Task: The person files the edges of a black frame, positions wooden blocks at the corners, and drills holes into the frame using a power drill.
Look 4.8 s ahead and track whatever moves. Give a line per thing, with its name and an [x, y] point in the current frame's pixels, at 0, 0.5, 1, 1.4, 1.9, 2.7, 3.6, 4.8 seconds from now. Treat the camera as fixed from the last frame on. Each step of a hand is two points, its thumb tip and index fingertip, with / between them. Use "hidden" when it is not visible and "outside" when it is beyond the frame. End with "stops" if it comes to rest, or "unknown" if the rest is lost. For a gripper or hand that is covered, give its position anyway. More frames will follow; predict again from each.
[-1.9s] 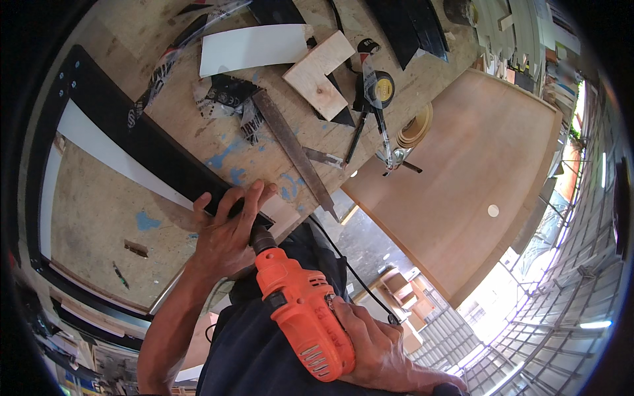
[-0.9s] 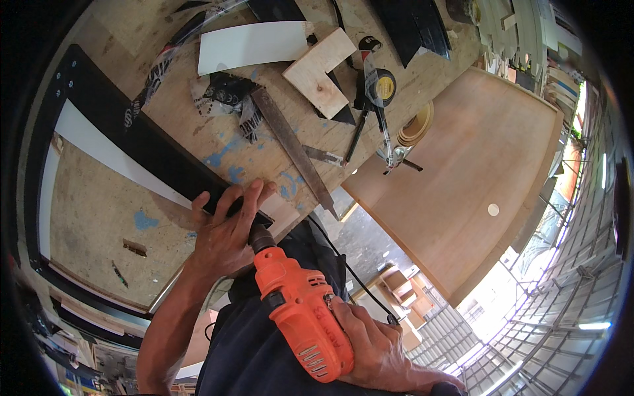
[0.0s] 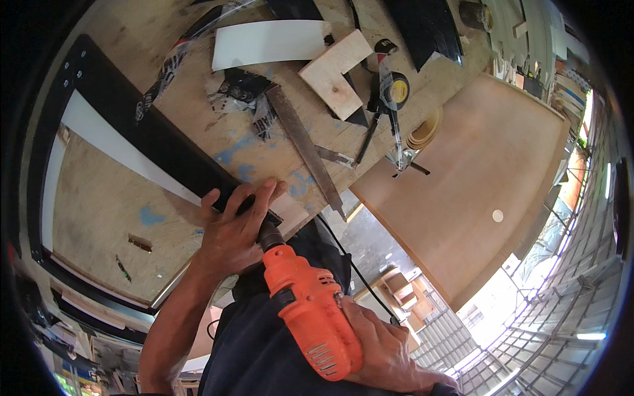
orange power drill: [308, 307] [319, 314] [316, 313] [315, 312] [313, 313] stops
left hand: [288, 237]/[267, 178] [283, 234]/[267, 175] [271, 232]/[272, 176] [276, 235]/[273, 178] [290, 239]/[268, 175] stops

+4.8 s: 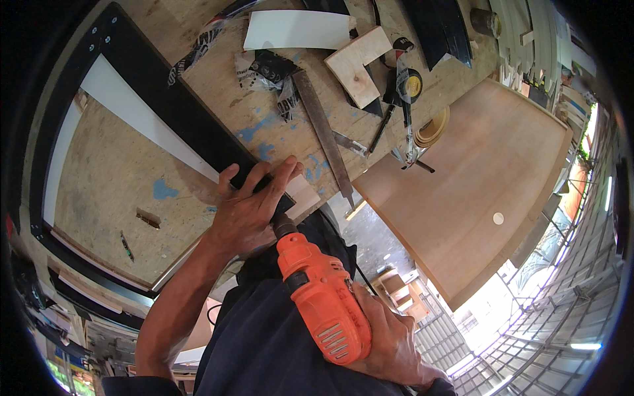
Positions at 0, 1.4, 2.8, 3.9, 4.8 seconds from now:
orange power drill: [319, 293] [319, 293] [318, 294] [317, 293] [348, 305]
left hand: [298, 220]/[290, 160] [297, 223]/[290, 161] [288, 217]/[292, 165] [296, 219]/[291, 164] [290, 231]/[284, 154]
right hand: [327, 349]/[357, 283] [327, 349]/[359, 282] [325, 347]/[358, 283] [325, 348]/[356, 282] [341, 353]/[378, 304]

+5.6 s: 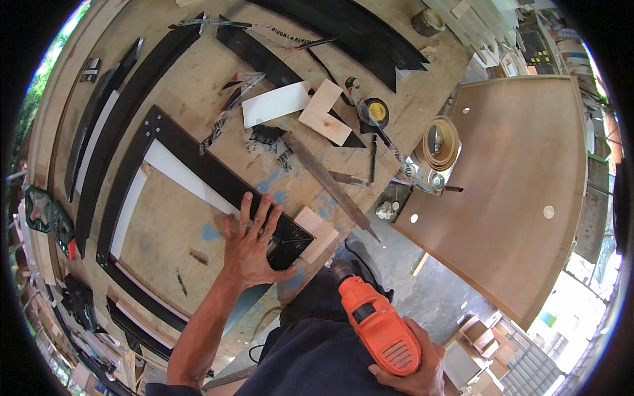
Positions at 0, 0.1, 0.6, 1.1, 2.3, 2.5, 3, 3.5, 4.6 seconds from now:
orange power drill: [375, 321] [372, 321] [364, 315] [351, 308] [341, 303] [339, 300] stops
left hand: [295, 269]/[276, 206] [293, 267]/[276, 208] [290, 266]/[280, 210] [294, 264]/[285, 211] [303, 270]/[294, 213] [305, 270]/[294, 214] [309, 268]/[295, 217] [312, 271]/[298, 218] [312, 274]/[300, 217]
right hand: [373, 369]/[407, 315] [372, 371]/[406, 316] [364, 371]/[399, 311] [353, 362]/[384, 298] [337, 360]/[374, 291] [339, 356]/[371, 290] [335, 353]/[358, 283] stops

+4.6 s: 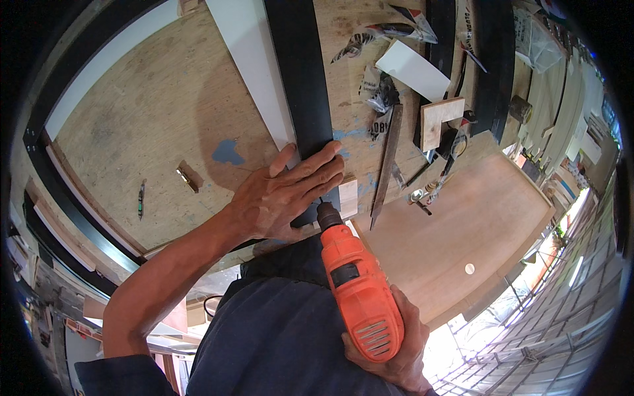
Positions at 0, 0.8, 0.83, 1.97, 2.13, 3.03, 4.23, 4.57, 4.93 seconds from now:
orange power drill: [358, 288] [359, 288] [359, 288] [364, 287] [368, 301] [350, 299] [348, 295] stops
right hand: [345, 341]/[394, 288] [345, 340]/[394, 289] [345, 339]/[394, 289] [348, 344]/[398, 289] [352, 357]/[401, 302] [333, 352]/[384, 301] [340, 345]/[383, 297] stops

